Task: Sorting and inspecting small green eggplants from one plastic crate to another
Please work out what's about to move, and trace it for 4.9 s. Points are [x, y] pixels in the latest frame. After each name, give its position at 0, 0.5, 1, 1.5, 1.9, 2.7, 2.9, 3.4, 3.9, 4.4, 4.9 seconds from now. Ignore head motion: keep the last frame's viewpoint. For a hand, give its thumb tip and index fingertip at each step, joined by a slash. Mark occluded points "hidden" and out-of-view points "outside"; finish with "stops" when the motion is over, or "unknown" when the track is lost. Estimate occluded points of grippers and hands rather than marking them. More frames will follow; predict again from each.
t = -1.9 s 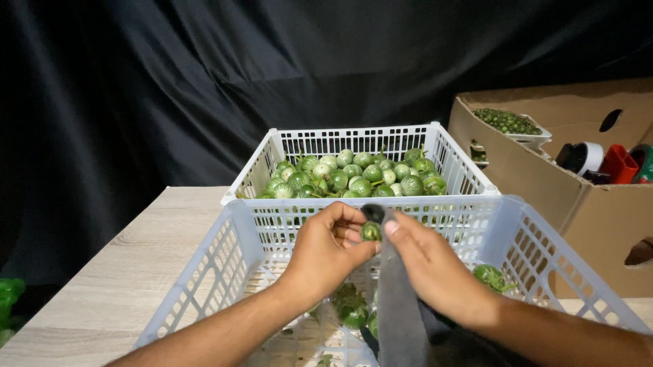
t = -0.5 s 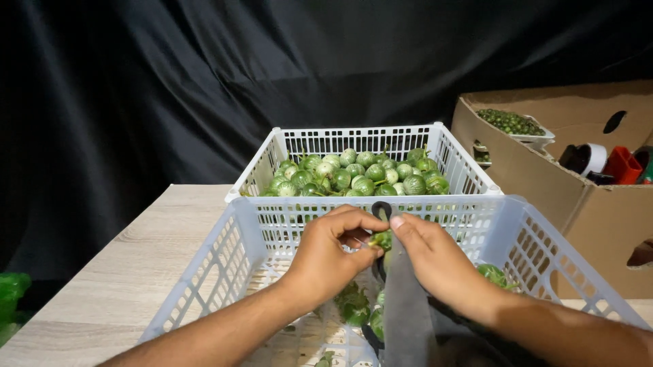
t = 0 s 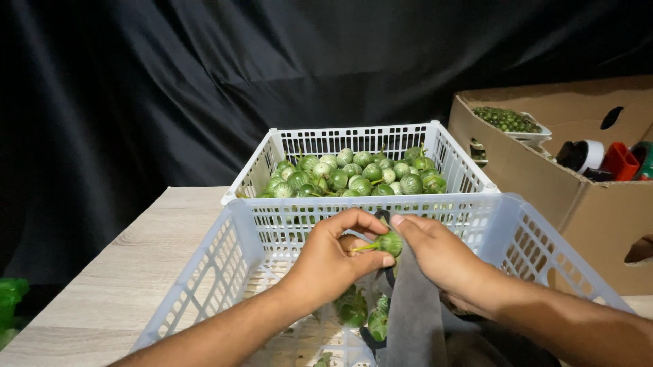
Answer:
gray cloth with black trim: [414, 304] [400, 301] [411, 304] [402, 306] [399, 301] [393, 314] [394, 318] [393, 313] [389, 322] [394, 315] [406, 308]
small pale green eggplant: [389, 244] [374, 234] [385, 245] [374, 241] [364, 216] [358, 225] [355, 230] [343, 254] [280, 180] [257, 187] [257, 187]
dark green round eggplant: [351, 314] [351, 314] [351, 314] [351, 314] [351, 314] [351, 314] [351, 314] [351, 314] [351, 314] [351, 314] [354, 296]
left hand: [391, 260]/[382, 235] [379, 248]/[370, 230] [386, 254]/[379, 238] [382, 250]/[376, 235] [365, 228]/[364, 211] [370, 227]/[365, 219] [363, 217]/[355, 232] [357, 256]/[349, 251] [290, 183]/[282, 173] [320, 224]/[329, 224] [360, 317]/[351, 289]
right hand: [394, 217]/[376, 225] [388, 227]/[385, 250] [393, 224]/[380, 245] [385, 226]/[375, 252] [381, 229]/[384, 268] [367, 247]/[375, 270] [367, 247]/[397, 266] [372, 249]/[375, 278] [364, 253]/[390, 280] [362, 264]/[389, 277] [399, 253]/[396, 229]

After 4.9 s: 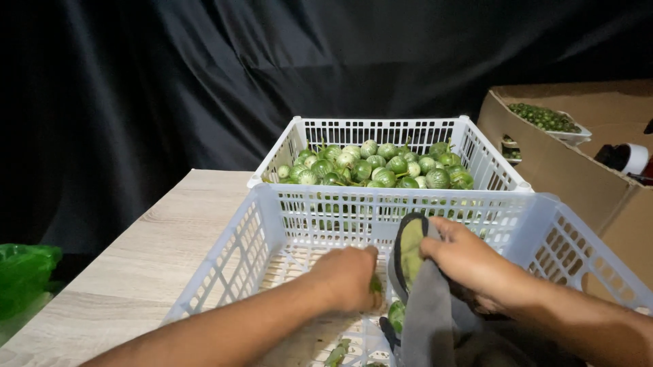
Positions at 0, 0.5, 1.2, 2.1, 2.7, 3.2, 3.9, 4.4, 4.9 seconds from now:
gray cloth with black trim: [426, 301] [419, 293] [431, 297] [432, 296] [420, 304] [424, 297] [426, 294] [423, 288] [419, 296]
dark green round eggplant: [375, 285] [394, 228] [405, 241] [409, 235] [397, 240] [393, 231] [401, 215] [395, 233] [394, 231]
left hand: [380, 306]/[372, 278] [404, 249]/[390, 217] [419, 264]/[393, 232] [414, 260]/[401, 223] [406, 263]/[394, 239] [397, 252]/[390, 218] [386, 233]/[388, 199] [407, 249]/[386, 218] [408, 249]/[387, 220]
right hand: [424, 246]/[419, 222] [422, 214]/[409, 198] [418, 213]/[400, 212] [422, 209]/[403, 210] [413, 227]/[394, 216] [419, 217]/[396, 199] [425, 212]/[411, 205] [424, 206]/[410, 193] [413, 217]/[397, 201]

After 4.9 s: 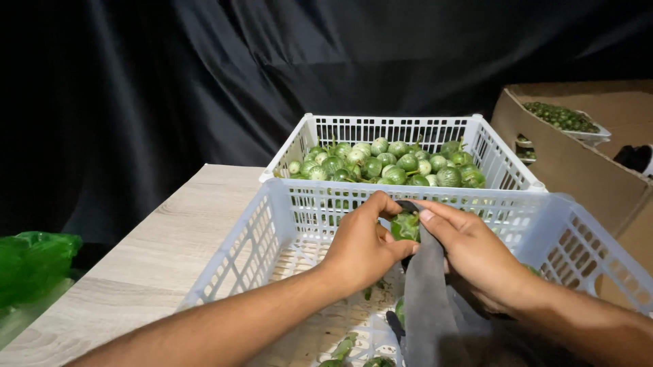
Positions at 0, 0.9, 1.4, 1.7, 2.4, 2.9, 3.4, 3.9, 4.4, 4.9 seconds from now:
gray cloth with black trim: [428, 294] [446, 261] [444, 280] [454, 294] [428, 295] [454, 302] [445, 304] [451, 299] [459, 304] [436, 303]
dark green round eggplant: [405, 228] [391, 241] [403, 237] [423, 239] [391, 219] [443, 241] [408, 206] [407, 215] [445, 255] [355, 164]
left hand: [419, 246]/[398, 217] [417, 250]/[403, 215] [423, 253]/[409, 217] [430, 259]/[420, 219] [399, 234]/[386, 211] [439, 268]/[433, 221] [409, 228]/[399, 201] [403, 237]/[400, 208] [432, 275]/[431, 236] [363, 174]/[345, 160]
right hand: [424, 215]/[409, 198] [439, 205]/[428, 196] [436, 208]/[427, 202] [439, 209]/[427, 203] [415, 229]/[407, 198] [445, 212]/[430, 207] [418, 230]/[399, 243] [433, 221]/[419, 242] [434, 222]/[423, 222] [409, 240]/[388, 258]

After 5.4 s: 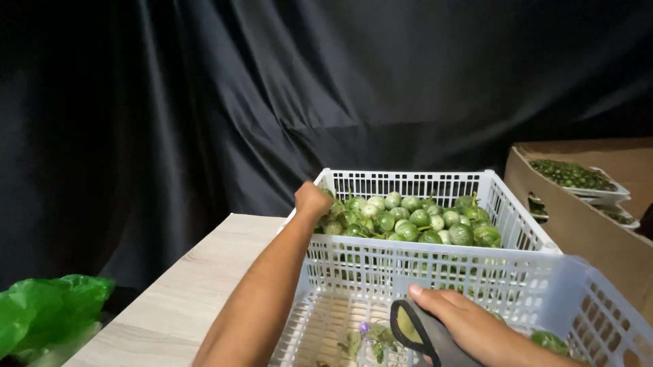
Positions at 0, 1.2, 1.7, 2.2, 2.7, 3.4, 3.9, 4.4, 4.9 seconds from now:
gray cloth with black trim: [428, 336] [471, 366] outside outside [445, 359] [461, 365] [437, 363] [451, 360] outside
dark green round eggplant: [326, 195] [321, 211] stops
green striped eggplant: hidden hidden outside [428, 299] [430, 306] [433, 315] [419, 292] [426, 294] [426, 316]
left hand: [328, 200]/[316, 194] [391, 301]/[392, 296] outside [434, 327]/[426, 284] [425, 308]/[423, 293] [429, 334]/[439, 310] [414, 303]/[424, 290] [427, 317]/[426, 287] [422, 333]/[427, 305]
right hand: [409, 285]/[405, 317] [438, 296]/[422, 302] [460, 281]/[468, 285] [456, 275]/[444, 282] [414, 293]/[427, 249] [436, 278]/[425, 308] [425, 286]/[417, 270] [442, 263]/[429, 274] [435, 274]/[433, 278]

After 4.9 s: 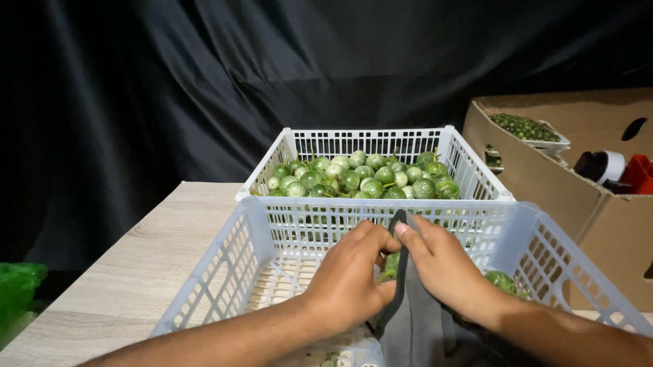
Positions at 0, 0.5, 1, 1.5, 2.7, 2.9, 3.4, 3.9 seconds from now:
green striped eggplant: [391, 266] [401, 250] [385, 242] [395, 250] [397, 253] [408, 250] [395, 245] [403, 242]
left hand: [387, 282]/[392, 256] [389, 264]/[412, 232] [388, 257]/[388, 220] [392, 269]/[387, 248] [391, 268]/[397, 245] [405, 270]/[406, 237] [395, 266]/[396, 237] [388, 257]/[413, 222]
right hand: [399, 226]/[396, 231] [411, 212]/[408, 211] [395, 227]/[380, 199] [405, 225]/[407, 217] [403, 216]/[394, 215] [408, 215]/[394, 235] [405, 221]/[385, 228] [417, 209]/[403, 214]

